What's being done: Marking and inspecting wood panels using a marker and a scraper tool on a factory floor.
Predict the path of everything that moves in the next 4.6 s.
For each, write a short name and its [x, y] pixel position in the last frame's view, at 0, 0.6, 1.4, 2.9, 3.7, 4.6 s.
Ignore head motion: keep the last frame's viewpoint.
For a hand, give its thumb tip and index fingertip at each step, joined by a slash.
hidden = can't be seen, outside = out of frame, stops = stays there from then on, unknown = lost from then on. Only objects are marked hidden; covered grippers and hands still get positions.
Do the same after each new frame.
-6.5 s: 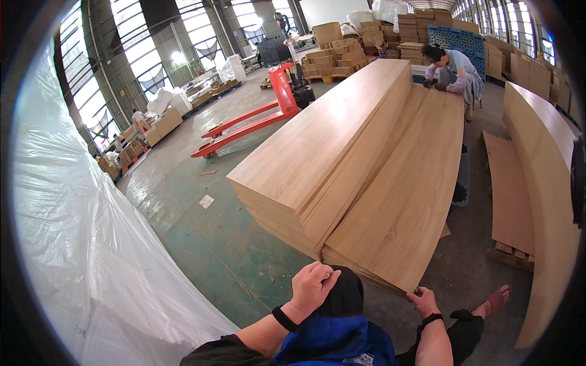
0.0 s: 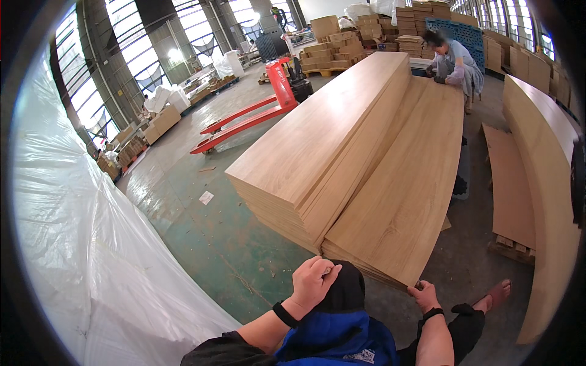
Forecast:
long light wood panel: [416, 172] [416, 172] [416, 172] [415, 167] [414, 184] [398, 183]
left hand: [339, 266]/[330, 270] [340, 266]/[332, 270] [335, 255]/[333, 248] [346, 265]/[352, 254] [334, 264]/[342, 251] [345, 264]/[350, 249]
right hand: [410, 290]/[412, 288] [409, 289]/[412, 288] [414, 288]/[415, 291] [419, 268]/[421, 265] [419, 265]/[419, 262] [416, 271]/[418, 269]

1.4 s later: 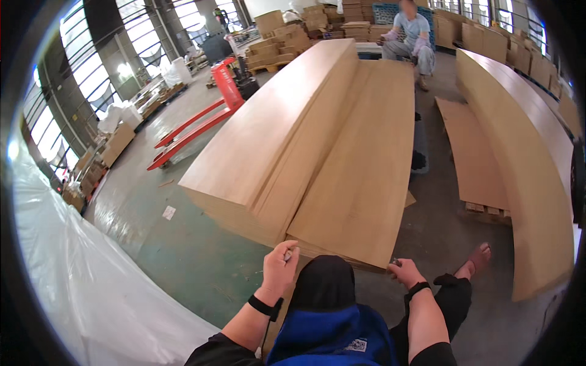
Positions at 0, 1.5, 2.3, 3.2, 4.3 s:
long light wood panel: [368, 151] [367, 149] [368, 166] [351, 167] [356, 157]
left hand: [298, 249]/[295, 243] [315, 256]/[318, 245] [303, 258]/[308, 244] [313, 256]/[314, 240] [317, 249]/[316, 243]
right hand: [388, 268]/[391, 271] [390, 248]/[391, 244] [388, 245]/[388, 242] [387, 251]/[388, 248] [402, 247]/[401, 244]

